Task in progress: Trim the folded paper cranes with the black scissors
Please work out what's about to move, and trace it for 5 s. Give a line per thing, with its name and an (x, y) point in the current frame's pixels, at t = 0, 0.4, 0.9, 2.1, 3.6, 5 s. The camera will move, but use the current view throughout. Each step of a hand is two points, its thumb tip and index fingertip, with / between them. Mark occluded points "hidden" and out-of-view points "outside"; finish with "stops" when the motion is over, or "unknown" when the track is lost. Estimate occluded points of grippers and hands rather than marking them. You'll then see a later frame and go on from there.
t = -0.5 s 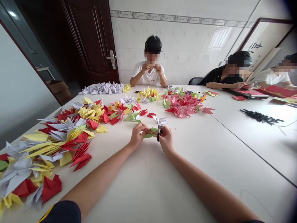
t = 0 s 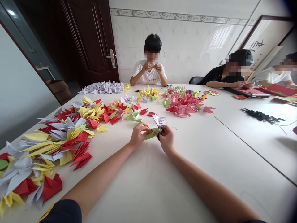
black-handled scissors: (159, 129) (157, 130) (157, 130) (156, 130) (152, 132) (150, 133)
left hand: (152, 131)/(152, 133) (156, 132)/(153, 131) (156, 132)/(153, 132) (152, 136)/(150, 134) (150, 135)/(150, 131) (149, 137)/(152, 131)
right hand: (155, 131)/(162, 133) (157, 134)/(161, 133) (157, 134)/(161, 133) (153, 134)/(158, 132) (151, 138)/(157, 134) (154, 139)/(155, 135)

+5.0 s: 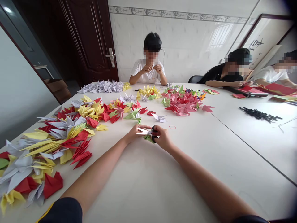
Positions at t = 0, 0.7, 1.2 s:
black-handled scissors: (150, 132) (151, 130) (158, 126)
green paper crane: (149, 137) (148, 136) (153, 129)
left hand: (148, 136)/(152, 130) (149, 134)/(152, 129) (151, 128)/(150, 130)
right hand: (154, 137)/(155, 133) (151, 136)/(155, 133) (157, 130)/(162, 129)

